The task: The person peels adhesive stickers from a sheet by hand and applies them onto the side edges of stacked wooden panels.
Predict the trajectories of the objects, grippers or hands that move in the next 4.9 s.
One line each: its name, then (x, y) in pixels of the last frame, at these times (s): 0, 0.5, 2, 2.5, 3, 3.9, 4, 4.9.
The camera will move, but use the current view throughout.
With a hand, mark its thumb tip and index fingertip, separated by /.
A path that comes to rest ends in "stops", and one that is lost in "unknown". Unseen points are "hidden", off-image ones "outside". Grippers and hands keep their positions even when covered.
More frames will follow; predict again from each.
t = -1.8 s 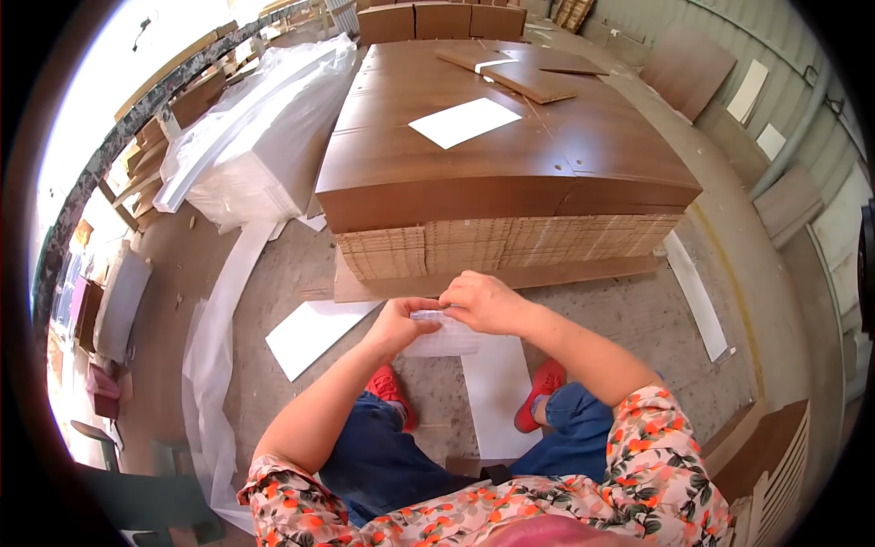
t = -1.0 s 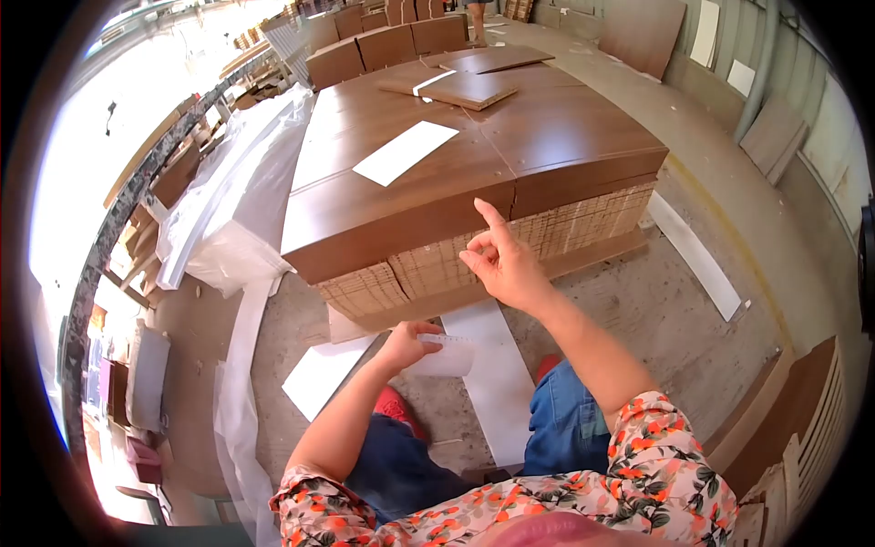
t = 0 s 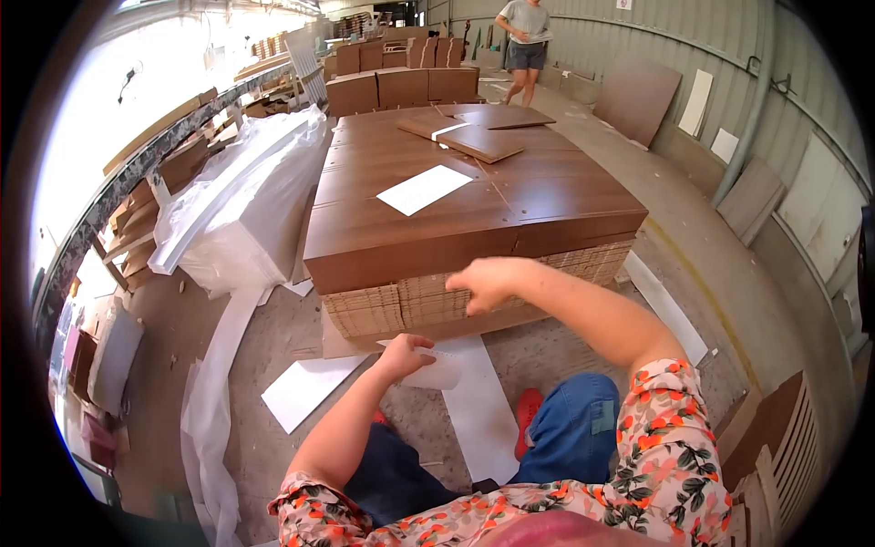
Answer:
white sheet of round stickers: (437, 368) (441, 371) (436, 381) (441, 406) (459, 399) (461, 394) stops
left hand: (432, 361)/(430, 346) (441, 365)/(437, 351) (433, 371)/(429, 360) (439, 394)/(438, 384) (456, 386)/(456, 377) (459, 381)/(458, 373) stops
right hand: (474, 312)/(451, 286) (504, 202)/(494, 154) (560, 372)/(564, 377) (541, 380)/(547, 376) (536, 386)/(542, 383) (542, 385)/(546, 383) stops

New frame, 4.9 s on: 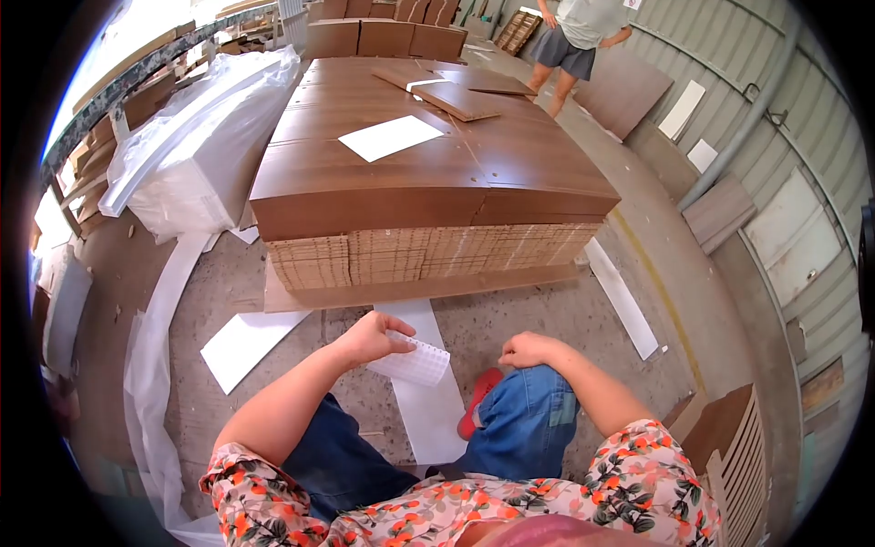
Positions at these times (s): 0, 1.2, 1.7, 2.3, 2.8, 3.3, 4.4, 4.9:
white sheet of round stickers: (414, 361) (417, 360) (416, 360) hidden hidden (416, 357) (374, 335) (340, 363)
right hand: (502, 362)/(506, 360) (507, 363)/(511, 362) (507, 363)/(512, 362) (506, 362)/(511, 361) (507, 362)/(512, 361) (506, 362)/(511, 360) (376, 316)/(372, 311) (344, 347)/(339, 344)

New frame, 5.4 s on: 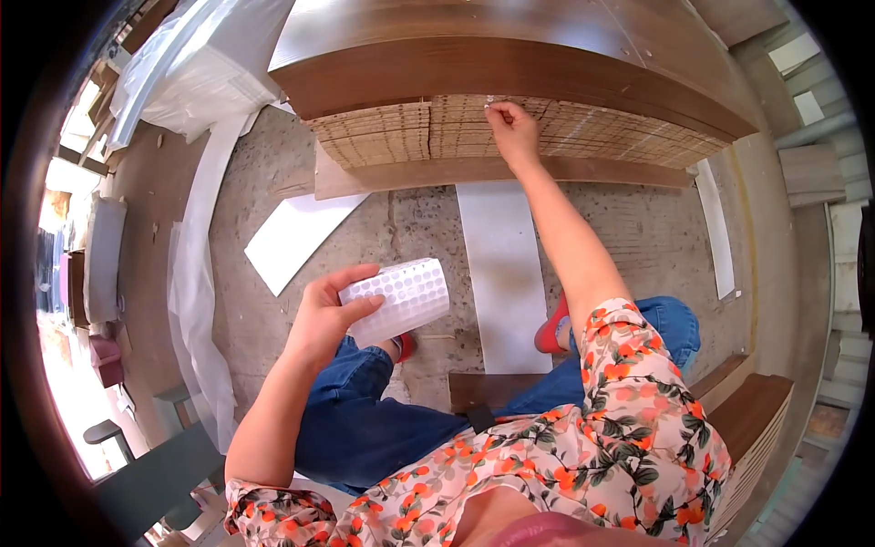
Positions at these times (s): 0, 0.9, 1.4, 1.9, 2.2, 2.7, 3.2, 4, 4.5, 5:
white sheet of round stickers: (398, 297) (406, 297) (407, 297) (371, 272) (373, 279) (382, 287) (383, 277) (398, 275) stops
left hand: (381, 303)/(380, 272) (393, 304)/(395, 277) (394, 304)/(397, 276) (367, 277)/(358, 256) (370, 277)/(363, 257) (368, 275)/(360, 255) (369, 273)/(360, 252) (380, 276)/(374, 251) (386, 279)/(381, 254) (389, 278)/(384, 255)
right hand: (488, 112)/(489, 112) (490, 111)/(496, 108) (489, 115)/(497, 111) (454, 152)/(456, 149) (397, 260)/(392, 253) (406, 261)/(402, 257) (481, 134)/(481, 131) (491, 124)/(498, 123) (490, 124)/(498, 124) (484, 126)/(492, 124)

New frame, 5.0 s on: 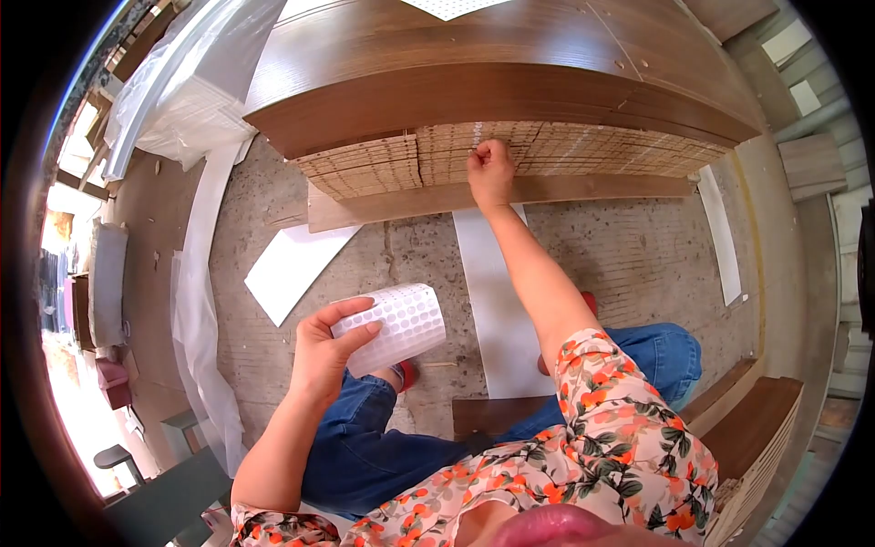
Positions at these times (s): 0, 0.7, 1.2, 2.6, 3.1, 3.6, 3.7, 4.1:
white sheet of round stickers: (392, 325) (371, 318) (372, 330) (414, 292) (450, 325) (435, 325) (429, 326) (409, 352)
left hand: (377, 329)/(372, 305) (363, 326)/(355, 305) (359, 328)/(351, 306) (424, 329)/(412, 278) (438, 323)/(435, 307) (395, 313)/(398, 301) (393, 314)/(398, 304) (402, 336)/(404, 316)
right hand: (474, 152)/(482, 150) (416, 292)/(412, 285) (454, 187)/(457, 188) (458, 305)/(447, 264) (477, 307)/(471, 291) (475, 291)/(469, 280) (471, 291)/(469, 273) (397, 331)/(392, 327)

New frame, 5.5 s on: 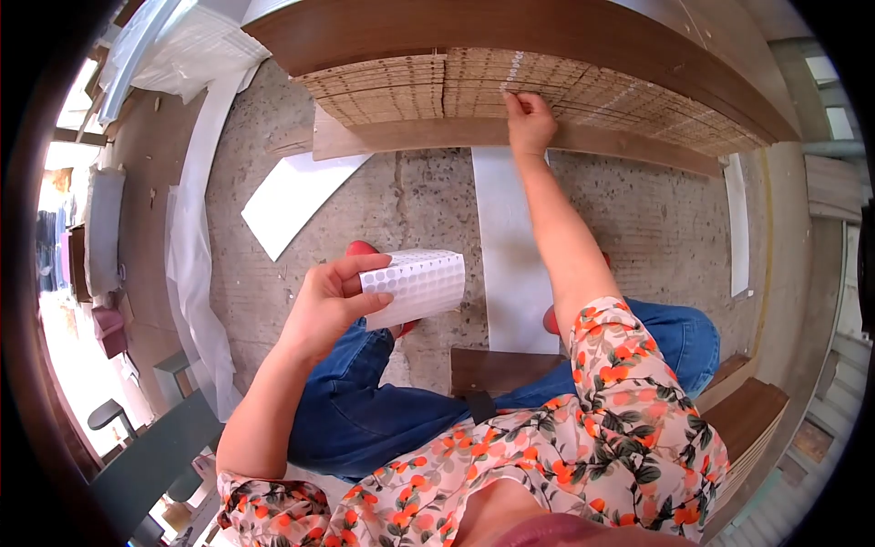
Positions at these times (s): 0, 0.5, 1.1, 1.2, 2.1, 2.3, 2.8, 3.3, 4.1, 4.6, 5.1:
white sheet of round stickers: (416, 283) (415, 278) (419, 279) (419, 279) (385, 299) (381, 307) (385, 278) (402, 275) (402, 273) (402, 271) (371, 270)
left hand: (388, 301)/(392, 264) (389, 302)/(393, 264) (392, 303)/(397, 265) (392, 303)/(395, 266) (376, 289)/(378, 263) (375, 289)/(377, 261) (371, 291)/(372, 256) (387, 292)/(390, 257) (391, 295)/(396, 261) (390, 288)/(392, 257) (365, 271)/(359, 250)
right hand: (509, 96)/(514, 99) (501, 97)/(509, 97) (504, 102)/(513, 100) (503, 101)/(514, 100) (385, 277)/(379, 271) (391, 280)/(385, 277) (493, 119)/(492, 117) (502, 104)/(506, 105) (502, 111)/(512, 110) (505, 111)/(520, 113) (400, 245)/(392, 235)

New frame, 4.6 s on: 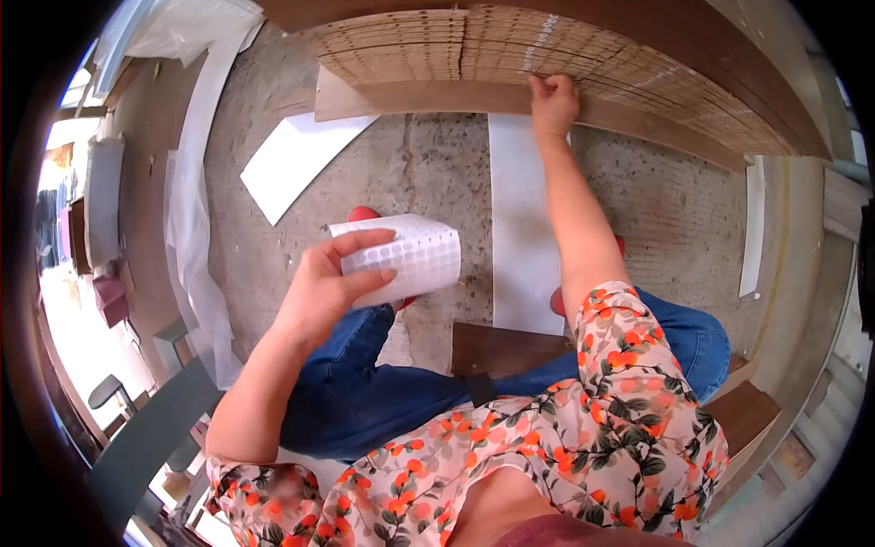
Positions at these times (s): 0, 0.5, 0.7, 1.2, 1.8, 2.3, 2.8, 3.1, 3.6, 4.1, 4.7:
white sheet of round stickers: (406, 256) (370, 253) (372, 256) (383, 274) (388, 260) (391, 263) (394, 262) (396, 262) (400, 262) (382, 252) (384, 267)
left hand: (391, 275)/(395, 239) (364, 255)/(358, 229) (366, 256)/(361, 230) (364, 250)/(361, 227) (371, 262)/(369, 236) (376, 269)/(375, 242) unknown
right hand: (529, 78)/(546, 82) (404, 227)/(396, 215) (396, 234)/(389, 223) (407, 242)/(396, 231) (518, 77)/(520, 76) (526, 81)/(532, 82) (518, 77)/(529, 81) (523, 83)/(536, 85) (531, 82)/(543, 86) (439, 218)/(433, 212) (512, 102)/(513, 101)

